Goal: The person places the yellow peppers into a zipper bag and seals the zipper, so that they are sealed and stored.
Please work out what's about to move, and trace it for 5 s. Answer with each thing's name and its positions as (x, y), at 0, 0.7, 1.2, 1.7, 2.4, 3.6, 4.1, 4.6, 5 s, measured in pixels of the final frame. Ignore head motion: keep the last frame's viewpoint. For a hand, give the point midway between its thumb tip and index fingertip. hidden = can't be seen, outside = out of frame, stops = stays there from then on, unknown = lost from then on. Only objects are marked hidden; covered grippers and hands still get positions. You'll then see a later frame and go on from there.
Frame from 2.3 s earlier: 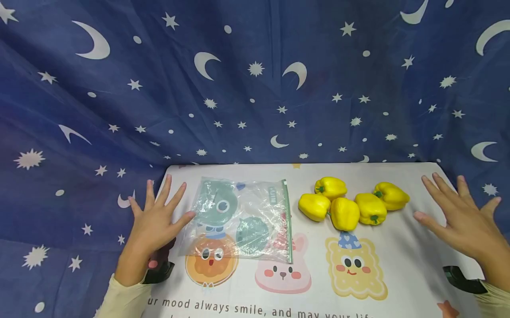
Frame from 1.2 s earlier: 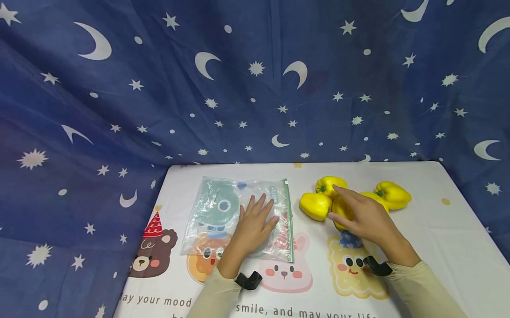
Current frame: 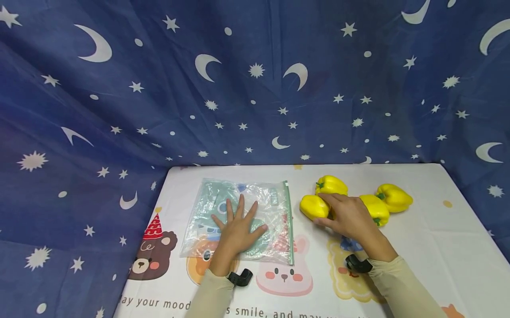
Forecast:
yellow bell pepper: (315, 208) (315, 208) (315, 208) (315, 208) (320, 197) (322, 194) stops
right hand: (316, 208) (305, 206) (284, 214) (283, 217) (291, 216) (289, 222) stops

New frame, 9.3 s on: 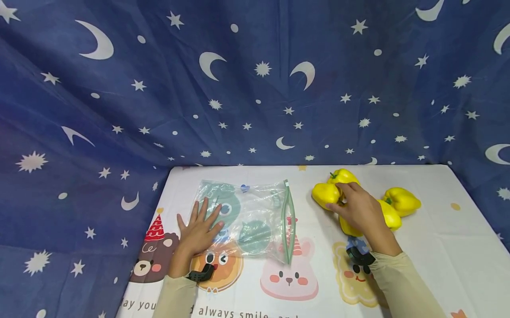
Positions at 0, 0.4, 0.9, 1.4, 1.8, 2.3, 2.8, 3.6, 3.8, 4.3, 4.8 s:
yellow bell pepper: (326, 195) (327, 196) (325, 198) (322, 201) (311, 207) (302, 214) (297, 217) (289, 219) (287, 220) (282, 221) (278, 220)
right hand: (332, 195) (333, 197) (330, 199) (327, 201) (317, 207) (306, 215) (302, 217) (296, 218) (294, 217) (295, 213) (290, 215)

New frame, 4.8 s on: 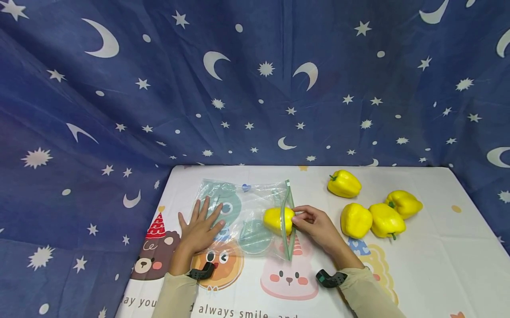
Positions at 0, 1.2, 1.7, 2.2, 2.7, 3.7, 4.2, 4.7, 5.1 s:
yellow bell pepper: (279, 220) (264, 221) (260, 223) stops
right hand: (291, 215) (279, 217) (275, 219) (278, 220) (292, 212) (336, 209) (349, 213) (351, 215) (345, 217)

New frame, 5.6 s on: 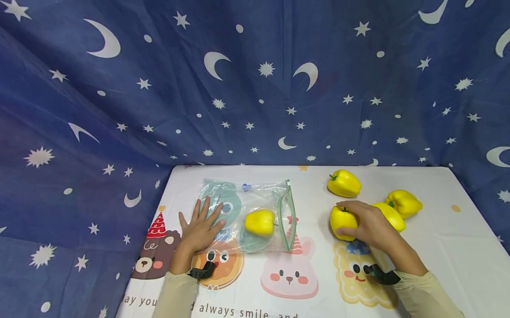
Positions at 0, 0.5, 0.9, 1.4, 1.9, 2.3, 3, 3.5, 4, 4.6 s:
yellow bell pepper: (344, 223) (340, 222) (331, 217) (317, 211) (303, 212) (294, 210) (288, 208) (285, 208) (284, 208) (277, 206)
right hand: (335, 218) (335, 215) (331, 209) (318, 202) (305, 205) (296, 203) (291, 199) (295, 201) (296, 204) (290, 202)

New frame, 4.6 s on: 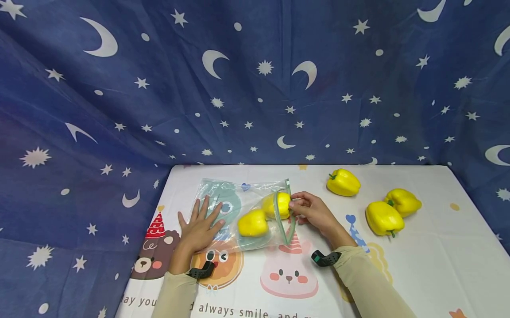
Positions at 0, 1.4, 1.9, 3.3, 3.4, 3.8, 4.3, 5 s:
yellow bell pepper: (277, 206) (262, 207) stops
right hand: (289, 201) (278, 204) (277, 206) (332, 178) (335, 176) stops

